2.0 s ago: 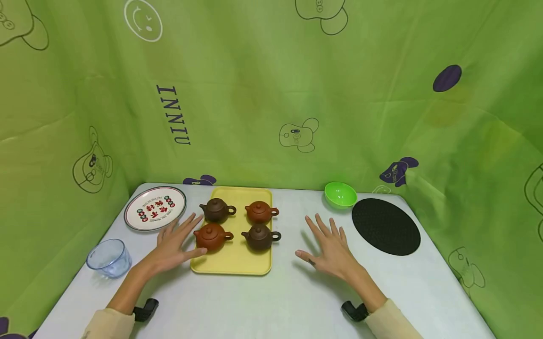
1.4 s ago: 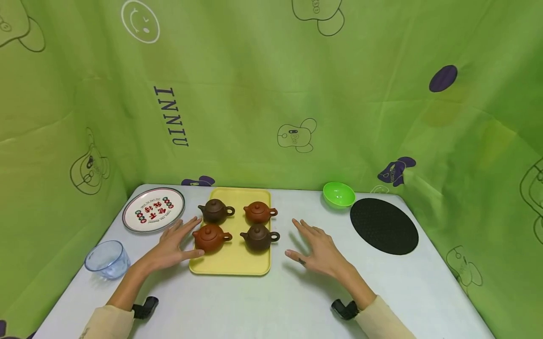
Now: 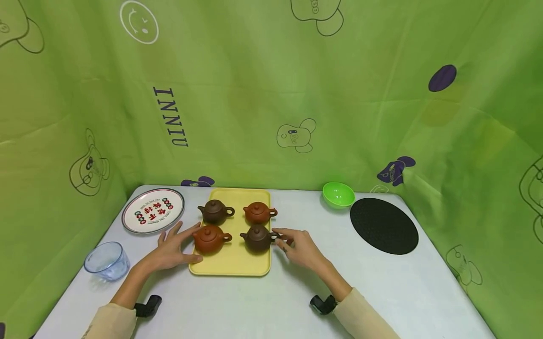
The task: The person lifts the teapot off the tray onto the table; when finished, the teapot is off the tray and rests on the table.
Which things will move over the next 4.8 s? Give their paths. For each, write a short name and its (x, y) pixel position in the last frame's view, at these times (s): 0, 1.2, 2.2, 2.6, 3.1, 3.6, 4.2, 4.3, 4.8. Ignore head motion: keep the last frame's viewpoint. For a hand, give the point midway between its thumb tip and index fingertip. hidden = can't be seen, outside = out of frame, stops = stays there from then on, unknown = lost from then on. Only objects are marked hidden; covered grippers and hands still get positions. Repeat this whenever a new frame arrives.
round dark brown teapot: (258, 239) (258, 239) (273, 229) (285, 225) (292, 220) stops
right hand: (273, 237) (274, 237) (289, 228) (302, 224) (310, 220) (312, 219) stops

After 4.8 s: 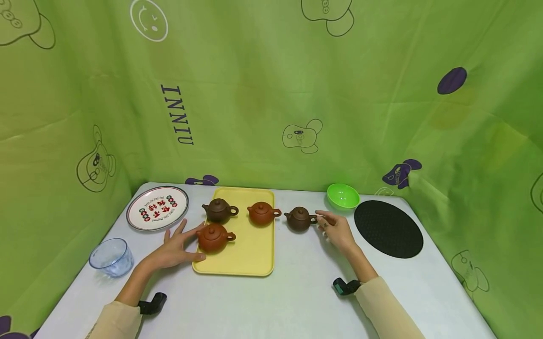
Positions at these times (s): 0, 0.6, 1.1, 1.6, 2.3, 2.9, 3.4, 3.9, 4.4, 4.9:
wide red clay teapot: (213, 238) (213, 238) (213, 238) (213, 238) (213, 238) (213, 239) (214, 239) (222, 239) (238, 238) (259, 239)
right hand: (317, 216) (299, 212) (264, 226) (236, 239) (229, 238) (226, 237) (227, 236) (235, 236) (252, 236) (274, 238)

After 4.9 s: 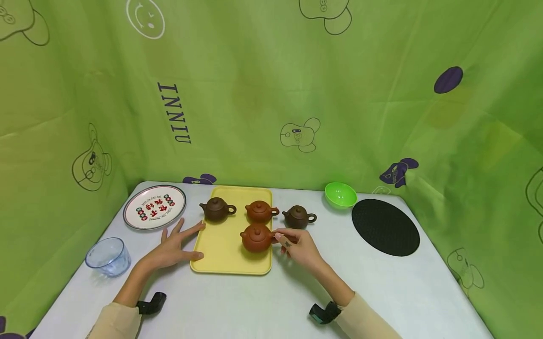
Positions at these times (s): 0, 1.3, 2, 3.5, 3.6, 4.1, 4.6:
wide red clay teapot: (257, 238) (305, 239) (326, 231) (331, 224) stops
right hand: (272, 236) (322, 239) (344, 230) (349, 221) (350, 220) (349, 209) (311, 201)

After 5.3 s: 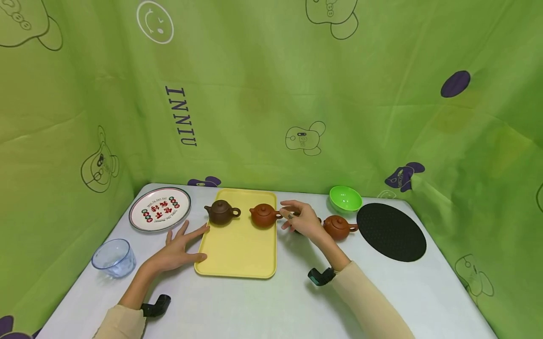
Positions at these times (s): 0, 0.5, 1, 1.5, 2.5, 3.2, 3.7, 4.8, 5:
small red clay teapot: (263, 216) (263, 216) (263, 216) (263, 216) (260, 218) (267, 229) (281, 238) (300, 245) (301, 245)
right hand: (280, 208) (275, 213) (274, 215) (275, 215) (272, 215) (280, 228) (295, 238) (314, 245) (315, 246)

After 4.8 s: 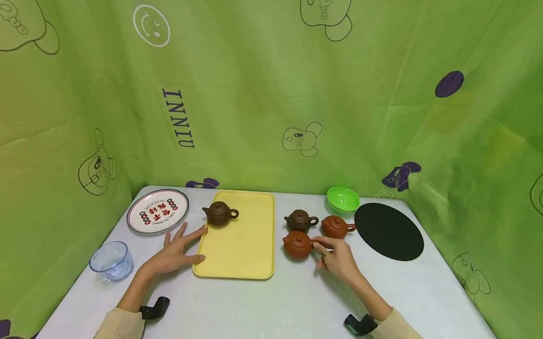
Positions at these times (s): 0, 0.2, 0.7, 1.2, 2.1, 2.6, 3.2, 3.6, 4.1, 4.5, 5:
dark brown long-spouted teapot: (219, 214) (219, 214) (219, 214) (219, 214) (219, 214) (219, 214) (219, 214) (218, 213) (218, 214) (222, 214) (231, 215)
right hand: (312, 245) (313, 246) (313, 246) (314, 241) (263, 227) (243, 220) (234, 212) (232, 211) (232, 211) (235, 212) (247, 213)

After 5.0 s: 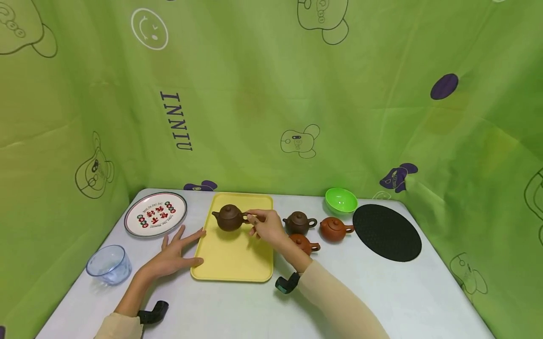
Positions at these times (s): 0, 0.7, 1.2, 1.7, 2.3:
dark brown long-spouted teapot: (230, 218) (264, 226) (298, 229) (326, 237) (339, 249)
right hand: (245, 215) (281, 223) (317, 228) (347, 237) (360, 247)

